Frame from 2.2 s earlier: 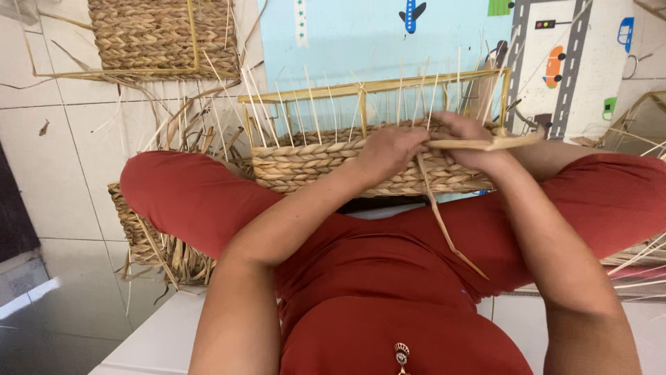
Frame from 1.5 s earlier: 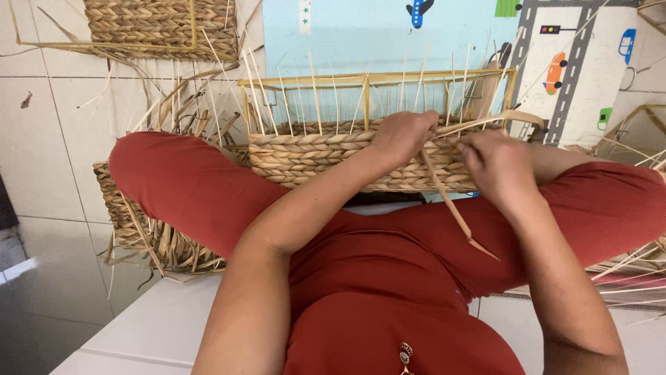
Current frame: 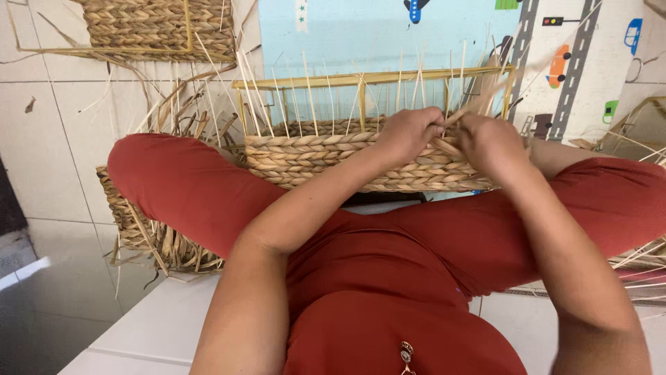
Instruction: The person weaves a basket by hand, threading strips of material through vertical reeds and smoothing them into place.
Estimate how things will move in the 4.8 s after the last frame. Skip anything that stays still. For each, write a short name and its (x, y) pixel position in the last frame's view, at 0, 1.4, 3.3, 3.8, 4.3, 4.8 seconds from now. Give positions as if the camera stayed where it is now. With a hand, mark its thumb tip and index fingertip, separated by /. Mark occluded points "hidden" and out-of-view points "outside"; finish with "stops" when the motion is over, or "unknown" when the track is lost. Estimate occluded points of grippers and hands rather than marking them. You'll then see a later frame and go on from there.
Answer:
partly woven basket with yellow frame: (369, 135) (382, 135) (357, 146) (357, 146) (357, 146) (355, 139)
dried water hyacinth strip: (450, 149) (446, 167) (446, 167) (446, 167) (446, 167) (440, 170)
thin tapered dried strip: (484, 96) hidden hidden (491, 159) (491, 159) hidden
long dried water hyacinth strip: hidden hidden hidden (346, 76) (511, 127) (569, 167)
left hand: (444, 130)/(439, 134) (80, 118)/(87, 122) unknown
right hand: (459, 128)/(459, 130) (431, 169)/(443, 149) (415, 136)/(417, 117) (383, 133)/(381, 118) (459, 135)/(460, 121) (455, 151)/(461, 153)

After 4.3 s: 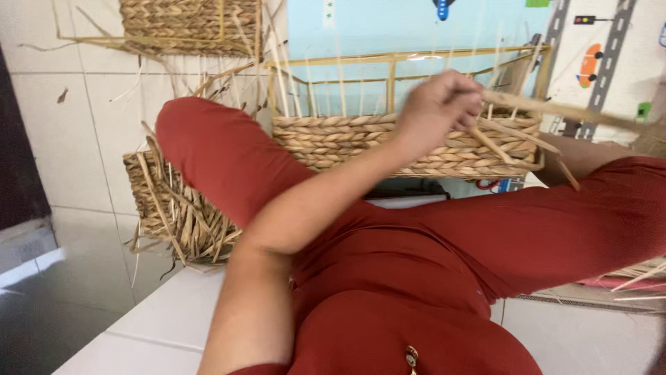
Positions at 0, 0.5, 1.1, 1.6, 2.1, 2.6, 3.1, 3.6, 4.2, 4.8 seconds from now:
partly woven basket with yellow frame: (401, 123) (393, 125) (391, 128) (388, 131) (388, 132) (388, 126) (386, 129) (388, 131) (385, 127) (389, 124)
dried water hyacinth strip: (491, 146) (479, 159) (474, 156) hidden hidden hidden hidden hidden hidden hidden
long dried water hyacinth strip: (562, 110) (620, 158) (596, 146) (592, 77) (579, 111) (609, 155) (550, 109) (617, 61) (517, 162) (536, 132)
left hand: (474, 98)/(479, 99) (464, 134)/(456, 138) (477, 136)/(478, 121) (467, 133)/(461, 135) (472, 131)/(464, 143) (472, 118)/(479, 111) (490, 132)/(490, 134) (493, 131)/(489, 137) (493, 131)/(484, 138) (514, 139)/(512, 134)
right hand: (504, 120)/(506, 106) (495, 141)/(500, 145) (473, 177)/(487, 162) (517, 123)/(519, 121) (497, 135)/(480, 141) (514, 141)/(521, 134) (555, 117)/(583, 110) (522, 133)/(502, 148) (519, 150)/(530, 151) (543, 131)/(567, 123)

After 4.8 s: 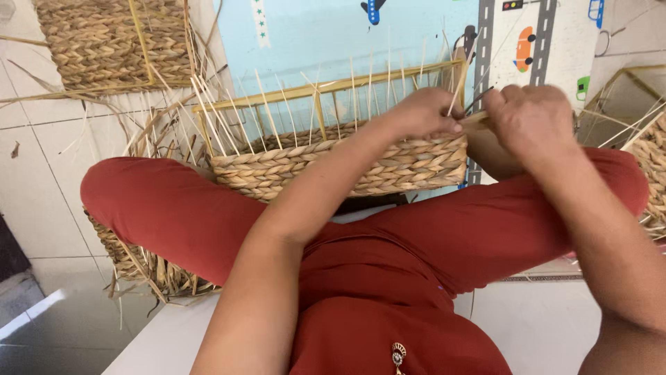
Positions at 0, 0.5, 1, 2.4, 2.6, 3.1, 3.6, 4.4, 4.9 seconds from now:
long dried water hyacinth strip: (479, 120) (530, 65) (464, 51) (501, 106) (513, 104) (531, 111) (534, 117) (489, 103) (459, 85)
left hand: (460, 130)/(458, 124) (455, 120)/(450, 117) (453, 118)/(451, 117) (457, 123)/(454, 123) (458, 116)/(457, 119) (458, 115)/(456, 114) (450, 88)/(456, 68) (449, 116)/(450, 118) (454, 90)/(443, 87)
right hand: (485, 118)/(506, 108) (461, 149)/(468, 146) (469, 89)/(465, 87) (523, 83)/(533, 81) (556, 91)/(574, 76) (616, 91)/(583, 95) (473, 120)/(473, 116) (473, 105)/(470, 103) (478, 88)/(462, 108)

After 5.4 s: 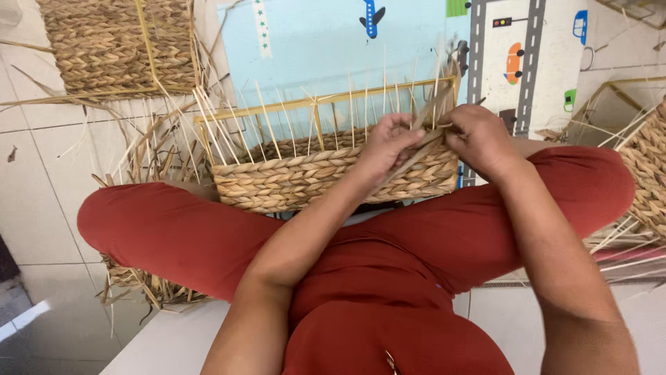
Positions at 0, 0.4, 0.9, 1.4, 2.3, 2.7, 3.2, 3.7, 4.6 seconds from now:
long dried water hyacinth strip: (427, 112) (381, 126) (331, 141) (304, 128) (406, 166) (406, 153) (328, 158) (348, 72) (407, 134)
left hand: (419, 133)/(416, 126) (338, 120)/(339, 116) (290, 128)/(299, 127) (392, 137)/(389, 139) (428, 131)/(425, 102) (429, 139)/(413, 137) (399, 140)/(394, 136) (417, 123)/(416, 129) (386, 134)/(381, 128)
right hand: (449, 138)/(445, 123) (439, 140)/(438, 128) (433, 132)/(433, 129) (445, 124)/(446, 120) (437, 132)/(433, 129) (434, 114)/(429, 114) (411, 135)/(420, 133) (429, 127)/(433, 124) (416, 121)/(413, 120)

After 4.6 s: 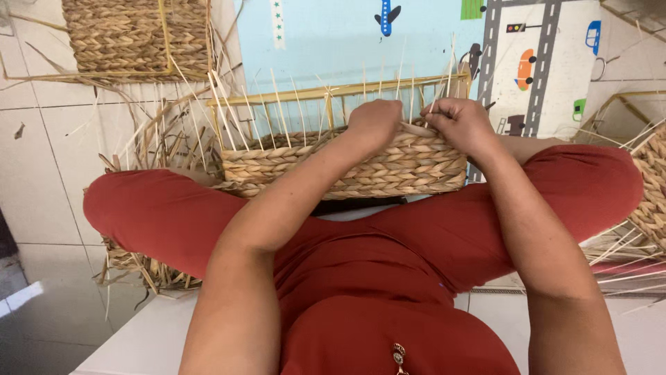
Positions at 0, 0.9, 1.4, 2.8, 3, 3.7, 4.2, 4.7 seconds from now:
partly woven basket with yellow frame: (341, 138) (349, 142) (349, 139) (356, 140) (353, 138) (352, 140) (346, 142) (350, 133)
long dried water hyacinth strip: (416, 129) (337, 77) (396, 159) (354, 57) (310, 129) (319, 147) (269, 155) (358, 149)
left hand: (394, 128)/(390, 122) (412, 134)/(411, 147) (383, 136)/(392, 120) (404, 118)/(406, 135) (414, 140)/(410, 125) (235, 172)/(234, 167) (241, 175)/(242, 173) (288, 158)/(287, 152)
right hand: (427, 116)/(424, 115) (424, 128)/(426, 128) (420, 118)/(416, 114) (419, 126)/(425, 120) (407, 137)/(404, 131) (415, 120)/(418, 109) (287, 161)/(283, 155) (303, 159)/(305, 155)

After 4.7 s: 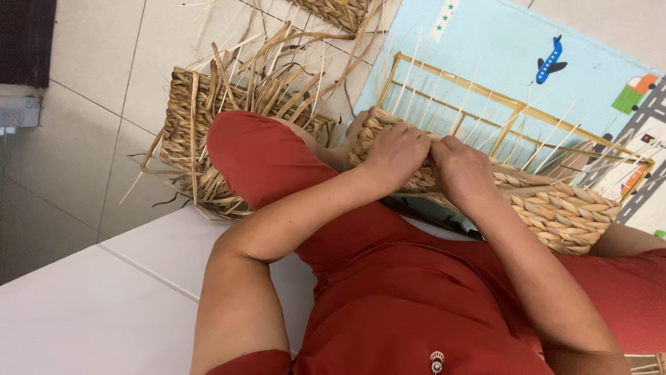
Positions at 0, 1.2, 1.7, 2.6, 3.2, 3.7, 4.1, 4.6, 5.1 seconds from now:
partly woven basket with yellow frame: (499, 161) (496, 169) (495, 172) (499, 175) (492, 173) (501, 173) (498, 168) (497, 175) (497, 175)
long dried water hyacinth strip: (499, 179) (497, 181) (468, 162) (489, 166) stops
long tan dried strip: hidden hidden hidden hidden hidden hidden (213, 172) (348, 139) (434, 64)
left hand: (417, 151)/(419, 145) (248, 36)/(239, 30) (249, 157)/(245, 154) (239, 163)/(242, 156) (231, 158)/(230, 155) (211, 159)/(229, 159) (213, 168)/(204, 167) (328, 146)/(323, 135) (263, 101)/(239, 53)
right hand: (433, 160)/(437, 157) (439, 158)/(449, 130) (481, 159)/(482, 151) (467, 173)/(466, 165) (472, 179)/(472, 174) (473, 182)/(473, 170) (477, 180)/(477, 168) (433, 164)/(434, 147) unknown

